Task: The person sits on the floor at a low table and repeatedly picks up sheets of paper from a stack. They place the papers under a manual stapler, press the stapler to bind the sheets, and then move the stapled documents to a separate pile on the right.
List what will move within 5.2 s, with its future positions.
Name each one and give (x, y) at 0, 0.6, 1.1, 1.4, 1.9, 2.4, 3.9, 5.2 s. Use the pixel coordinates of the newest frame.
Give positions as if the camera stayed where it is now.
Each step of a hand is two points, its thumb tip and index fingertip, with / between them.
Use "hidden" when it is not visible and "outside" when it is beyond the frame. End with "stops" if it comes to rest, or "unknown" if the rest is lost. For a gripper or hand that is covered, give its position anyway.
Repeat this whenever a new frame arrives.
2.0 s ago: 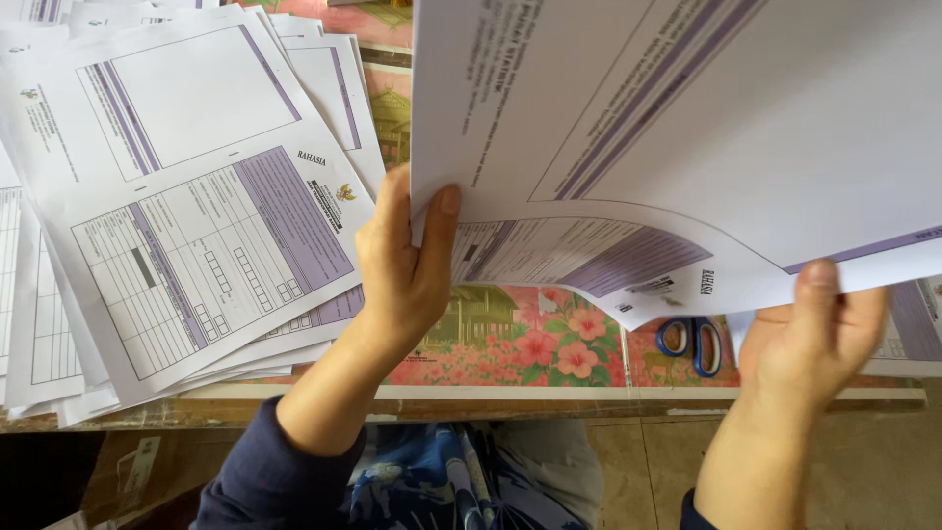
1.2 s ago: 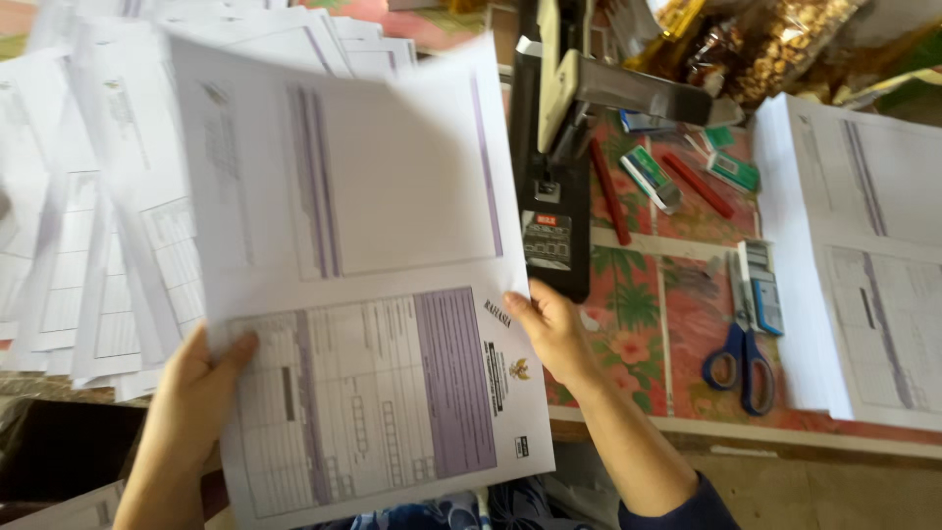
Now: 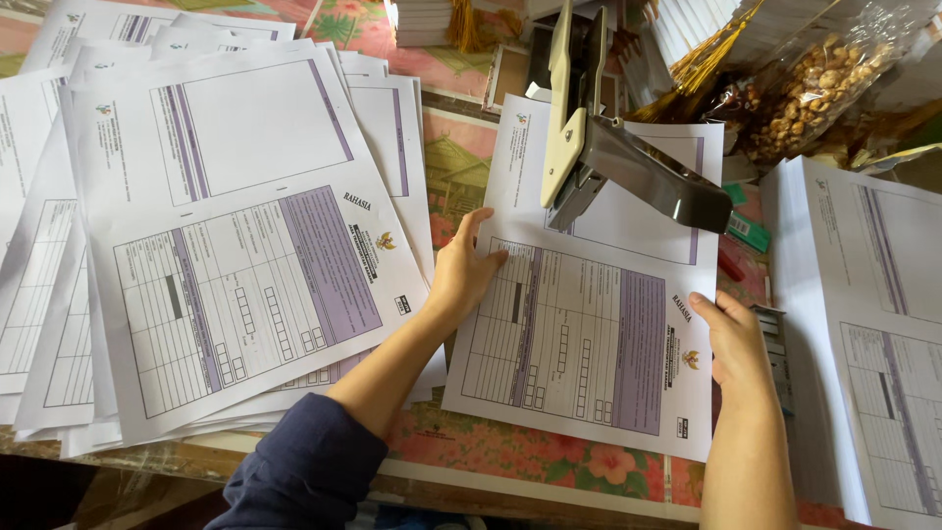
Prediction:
set of white and purple printed forms: (592, 265) (587, 262) (593, 265) (587, 269) (576, 262) (513, 243) (294, 211) (239, 187)
set of white and purple printed forms: (898, 327) (898, 327) (898, 327) (898, 327) (898, 327) (898, 327) (898, 327) outside
left hand: (503, 261)/(491, 221) (505, 259)/(505, 238) (496, 261)/(504, 239) (500, 262)/(506, 241) (487, 262)/(479, 254) (412, 247)/(409, 241) (450, 318)/(452, 273) (454, 437)/(467, 414)
right hand: (693, 304)/(695, 295) (688, 301)/(691, 293) (834, 75)/(802, 76) (561, 154)/(577, 99) (544, 162)/(557, 123) (548, 168)/(569, 144) (556, 404)/(547, 388) (853, 414)/(867, 411)

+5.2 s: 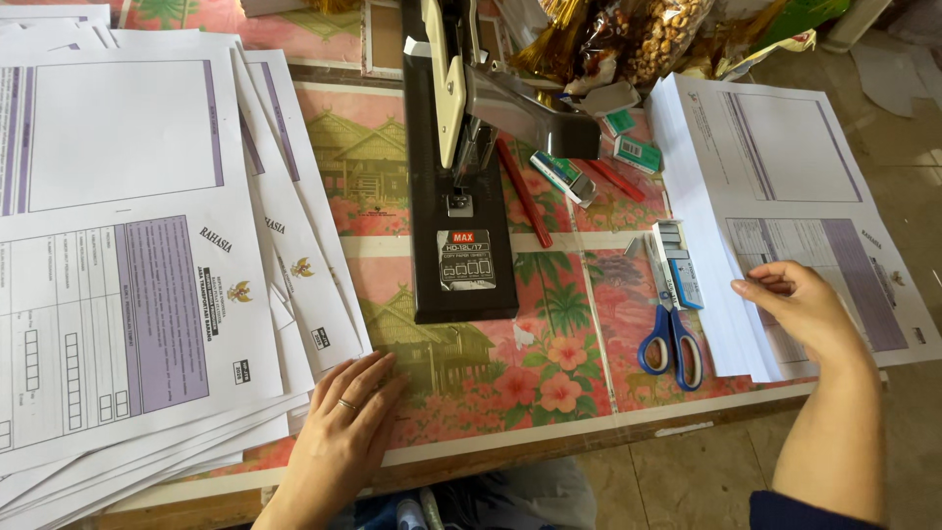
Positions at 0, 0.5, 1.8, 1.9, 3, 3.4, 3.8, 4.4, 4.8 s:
set of white and purple printed forms: (795, 213) (797, 215) (675, 427) (694, 445) (642, 307) (371, 325) (304, 387) (492, 215) (495, 213)
left hand: (398, 411)/(406, 385) (397, 410)/(407, 386) (574, 325)/(576, 297) (576, 339)/(586, 310) (408, 351)/(393, 322) (201, 403)/(189, 386) (184, 445)/(198, 422) (409, 243)/(384, 229) (412, 242)/(389, 224)

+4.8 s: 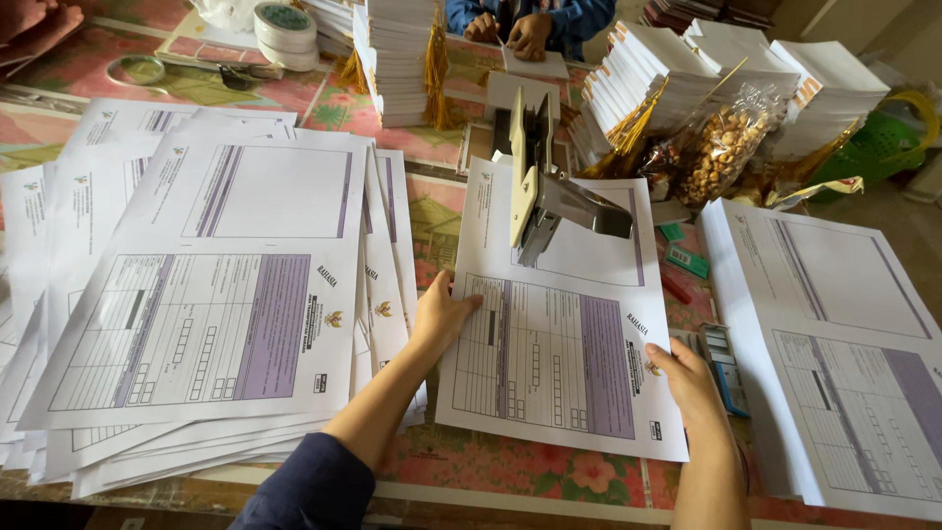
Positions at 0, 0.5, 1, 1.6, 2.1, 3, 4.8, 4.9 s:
set of white and purple printed forms: (556, 291) (555, 290) (572, 296) (481, 275) (474, 276) (280, 272) stops
set of white and purple printed forms: (839, 339) (839, 339) (839, 339) (839, 339) (839, 339) (856, 339) (620, 441) (621, 427)
left hand: (482, 307)/(465, 290) (482, 310)/(468, 293) (484, 309)/(466, 293) (410, 297)/(390, 275) (410, 297)/(389, 279) (248, 333)/(233, 309) (587, 400)/(588, 398) (569, 407)/(578, 401)
right hand: (649, 354)/(650, 341) (699, 179)/(674, 183) (490, 279)/(510, 234) (499, 221)/(526, 206) (499, 283)/(503, 244) (779, 406)/(799, 413) (715, 503)/(758, 472) (753, 485)/(793, 460)

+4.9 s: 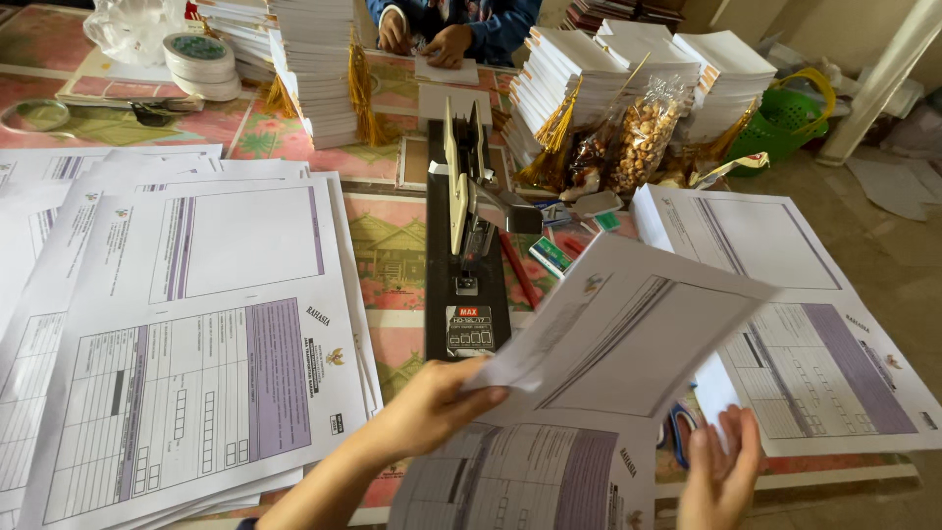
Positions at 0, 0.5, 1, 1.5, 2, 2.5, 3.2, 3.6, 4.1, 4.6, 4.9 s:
set of white and purple printed forms: (567, 412) (605, 342) (589, 309) (380, 293) (364, 365) (495, 285) (490, 293) (480, 290) (478, 285) (458, 293) (418, 288)
black and cream heavy-duty stapler: (465, 224) (465, 224) (465, 224) (465, 224) (465, 224) (465, 224) (465, 224) (465, 224) (450, 214) stops
left hand: (501, 402)/(511, 395) (417, 316)/(413, 299) (409, 348)/(402, 329) (255, 416)/(254, 410) (263, 430)/(275, 421) (423, 315)/(404, 302) (420, 319)/(403, 305) (414, 321)/(395, 281) (418, 319)/(408, 290) (401, 316)/(384, 292) (353, 318)/(336, 300)
right hand: (685, 447)/(718, 417) (769, 391)/(788, 359) (712, 394)/(731, 369) (544, 413)/(546, 393) (499, 407)/(494, 394) (599, 346)/(595, 339) (591, 345)/(591, 337) (614, 314)/(617, 307) (428, 199)/(436, 166) (407, 230)/(420, 206) (408, 250)/(421, 219)

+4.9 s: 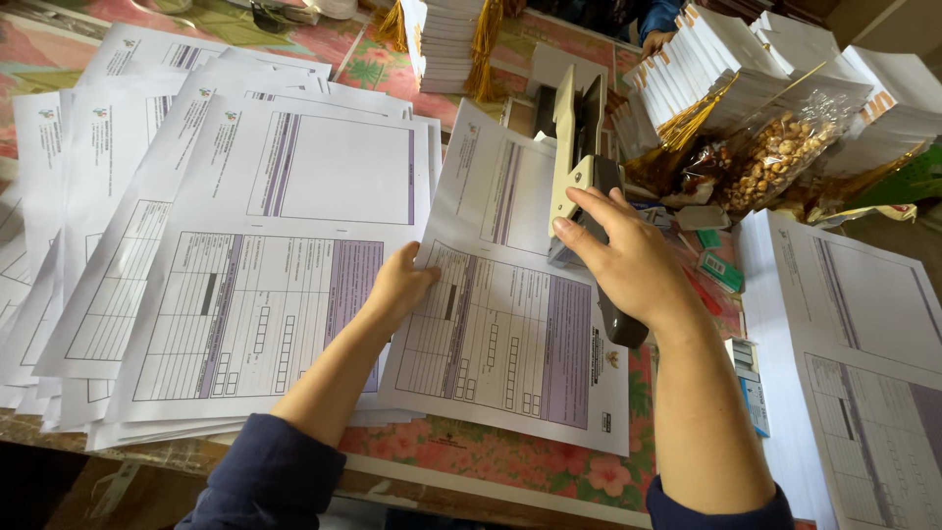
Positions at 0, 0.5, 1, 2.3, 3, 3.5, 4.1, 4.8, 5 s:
set of white and purple printed forms: (515, 265) (514, 262) (505, 267) (322, 249) stops
set of white and purple printed forms: (868, 361) (868, 361) (868, 361) (904, 364) (881, 372) (688, 385) (647, 459) (718, 357) (723, 330)
black and cream heavy-duty stapler: (571, 199) (574, 193) (568, 201) (592, 206) stops
left hand: (445, 280)/(428, 256) (446, 281)/(421, 255) (443, 275)/(422, 255) (277, 303)/(253, 274) (281, 300)/(228, 247) (604, 385)/(604, 387) (596, 392)/(599, 387) (608, 252)/(599, 238) (614, 257)/(606, 209)
right hand: (558, 233)/(567, 200) (554, 234)/(571, 189) (563, 239)/(559, 210) (820, 422)/(831, 424) outside unknown

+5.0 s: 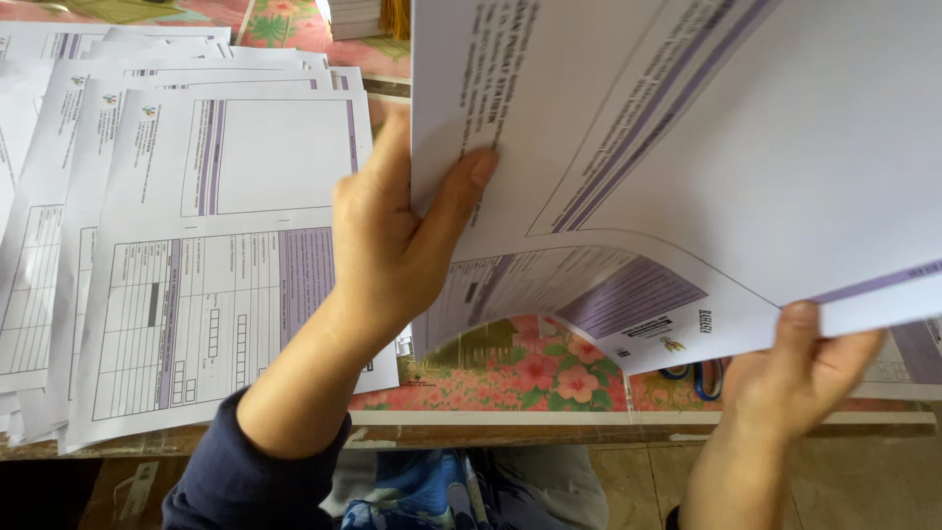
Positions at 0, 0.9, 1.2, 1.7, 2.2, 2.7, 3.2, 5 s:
set of white and purple printed forms: (633, 228) (325, 307) (466, 255) (539, 213) (532, 210) (520, 213) (504, 216) (203, 205)
left hand: (479, 167)/(463, 117) (220, 376)/(233, 375) (375, 279)/(365, 267) (462, 233)/(443, 213) (461, 230)/(439, 212) (462, 230)/(440, 214) (444, 230)/(424, 211) (191, 280)/(177, 254)
right hand: (808, 315)/(852, 295) (469, 334)/(459, 324) (576, 303)/(582, 287) (633, 269)/(635, 255) (683, 229)/(692, 213) (479, 86)/(501, 44) (462, 109)/(492, 96) (760, 305)/(780, 310)

